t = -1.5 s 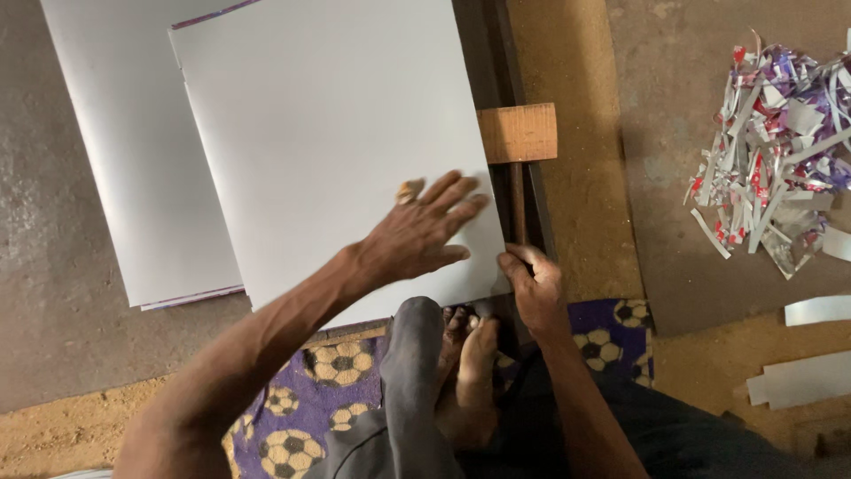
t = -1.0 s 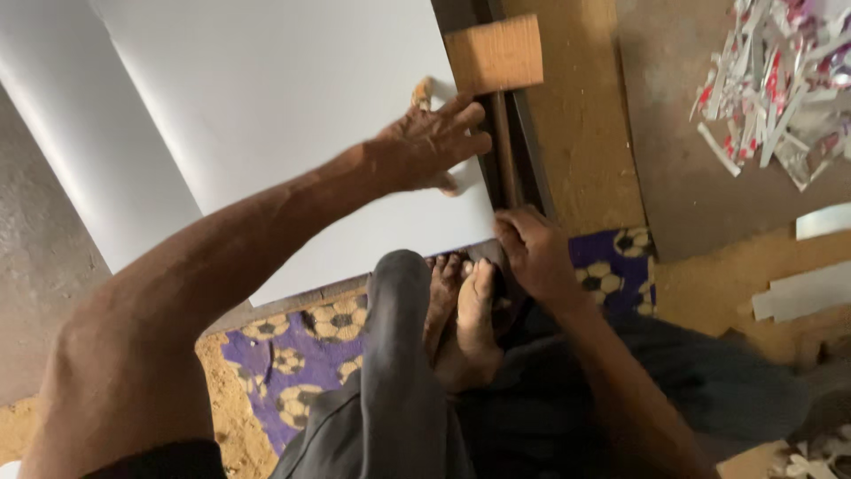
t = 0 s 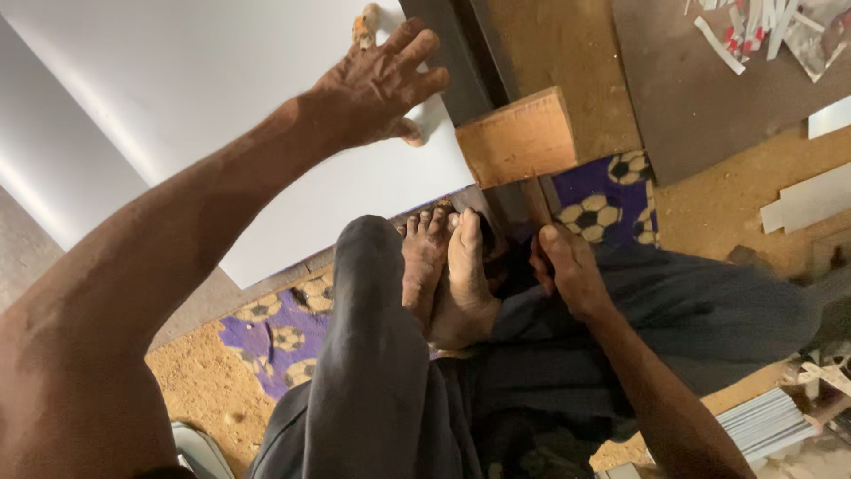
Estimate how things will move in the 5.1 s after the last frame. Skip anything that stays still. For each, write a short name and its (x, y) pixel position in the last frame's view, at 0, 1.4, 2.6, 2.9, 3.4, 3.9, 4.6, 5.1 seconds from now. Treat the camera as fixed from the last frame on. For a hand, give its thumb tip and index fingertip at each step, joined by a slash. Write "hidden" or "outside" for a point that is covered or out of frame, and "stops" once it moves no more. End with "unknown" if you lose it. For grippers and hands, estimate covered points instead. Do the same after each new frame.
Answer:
wooden mallet: (517, 140) (836, 253) (729, 151) (722, 114) (635, 31) (530, 75) outside outside
white metal sheet with purple edge: (253, 80) (247, 88) (247, 81) (242, 80) (257, 105) (265, 103) (253, 73) (263, 80)
left hand: (416, 142)/(446, 79) (422, 135)/(452, 68) (426, 135)/(451, 67) (422, 132)/(453, 64) (452, 161)/(472, 106) (453, 174)/(486, 116) outside outside
right hand: (550, 228)/(542, 261) (664, 287)/(635, 273) (623, 256)/(578, 261) (639, 228)/(608, 242) (559, 175)/(556, 186) (497, 199)/(507, 185) outside/(507, 17) outside

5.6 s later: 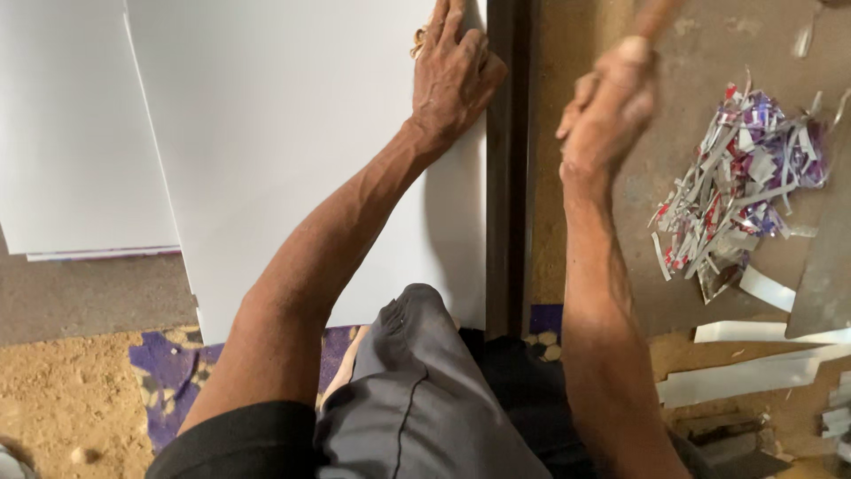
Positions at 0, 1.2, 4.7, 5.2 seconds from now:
wooden mallet: (654, 16) outside (601, 169) (538, 107)
left hand: (493, 65)/(479, 51) (479, 48)/(470, 33) (441, 73)/(435, 81) (457, 58)/(452, 67)
right hand: (621, 54)/(584, 70) (607, 58)/(572, 89) (560, 271)/(536, 274) (617, 214)/(578, 220)

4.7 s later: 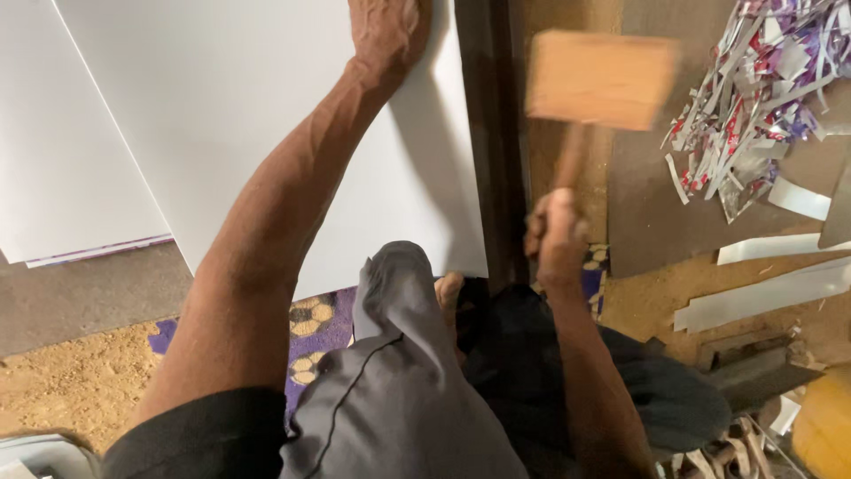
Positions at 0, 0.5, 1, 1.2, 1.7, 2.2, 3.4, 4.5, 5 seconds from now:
wooden mallet: (598, 84) (520, 22) (800, 4) outside outside outside (505, 33) (755, 402) (733, 427)
white metal sheet with purple edge: (286, 93) (280, 90) (286, 95) (283, 93) (282, 89) (278, 95) (271, 65) (298, 94) (292, 92)
left hand: (410, 1)/(406, 13) outside outside outside outside outside (458, 175)/(478, 130) (452, 176)/(492, 144) (447, 180)/(482, 141)
right hand: (562, 204)/(539, 211) (618, 132)/(578, 146) (668, 86)/(608, 96) (629, 43)/(578, 72) outside/(528, 35) (504, 96)/(499, 119) (476, 221)/(481, 224) (617, 387)/(609, 356) (602, 383)/(594, 354)

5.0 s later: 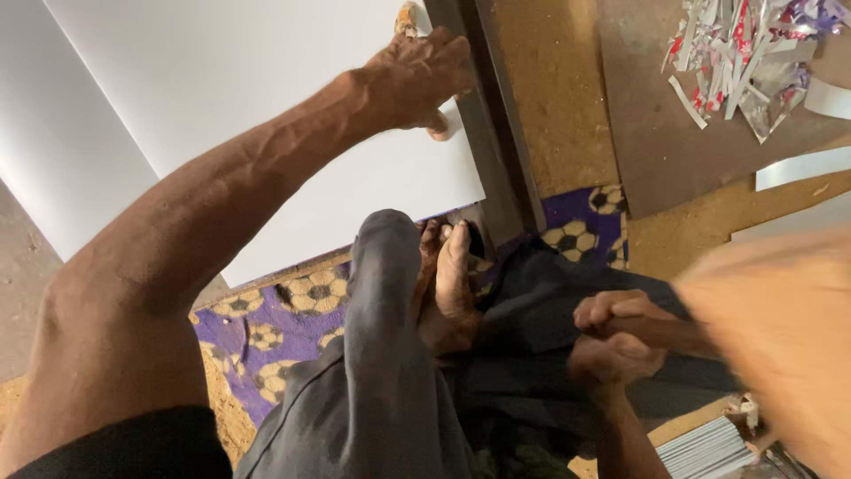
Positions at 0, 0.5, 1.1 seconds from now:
wooden mallet: (778, 339) (596, 240) (793, 350)
right hand: (624, 317)/(614, 290) (562, 297)/(565, 296) (639, 324)/(635, 300)

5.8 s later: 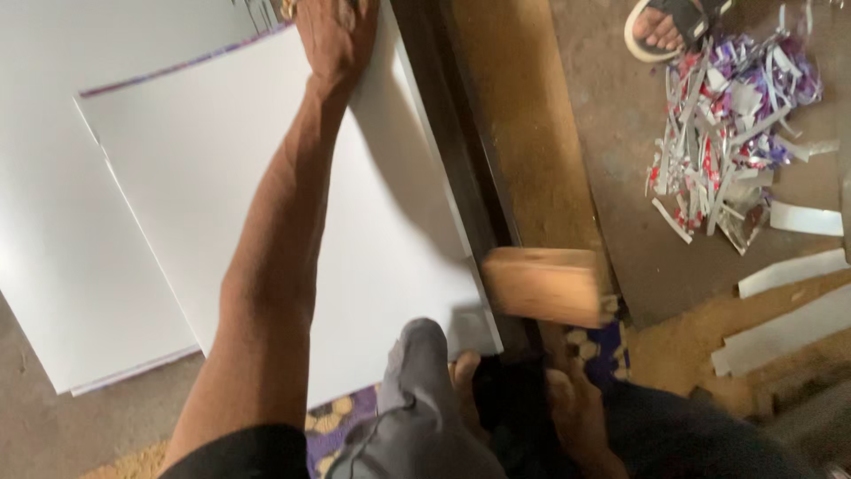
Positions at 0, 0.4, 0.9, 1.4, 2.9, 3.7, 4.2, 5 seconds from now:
wooden mallet: (543, 286) (580, 273) (518, 103) (651, 12) outside outside (445, 73) (445, 76)
white metal sheet with purple edge: (286, 220) (310, 236) (298, 219) (294, 215) (300, 223) (308, 241) (303, 228) (308, 230)
left hand: outside/(363, 14) outside (383, 62)/(360, 20) (379, 62)/(360, 22) (379, 63)/(359, 21) (374, 59)/(352, 21) stops
right hand: (569, 359)/(570, 354) (565, 300)/(560, 310) (535, 229)/(524, 256) (517, 114)/(500, 136) (567, 113)/(526, 137) (460, 110)/(461, 149) (461, 180)/(465, 162) (453, 185)/(460, 168)

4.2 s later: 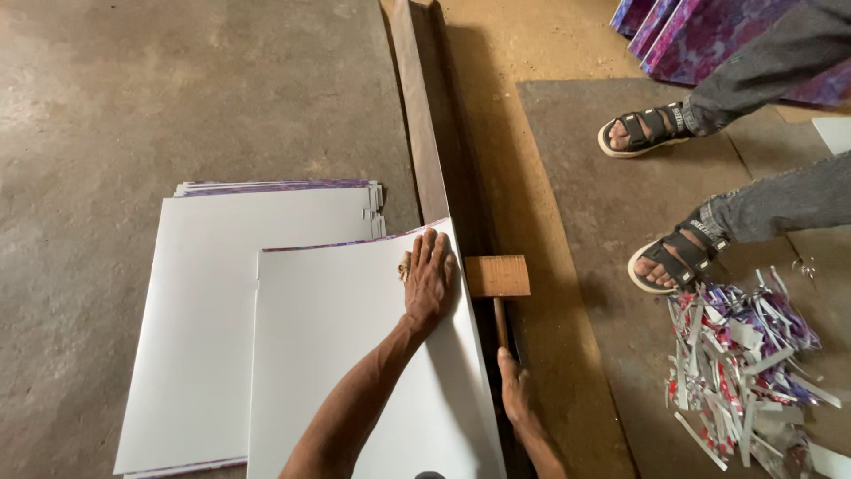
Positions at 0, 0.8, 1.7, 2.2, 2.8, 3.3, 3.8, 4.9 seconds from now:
wooden mallet: (497, 277) (497, 279) (768, 361) (553, 370) outside outside (720, 469) outside
left hand: (450, 258)/(440, 234) (451, 261)/(440, 236) (486, 475)/(468, 378) (491, 476)/(469, 379) (492, 471)/(469, 377) (491, 472)/(469, 377) (490, 472)/(468, 376) (493, 402)/(464, 356)
right hand: (502, 362)/(507, 347) (494, 365)/(502, 351) (626, 440)/(598, 439) outside outside outside outside outside

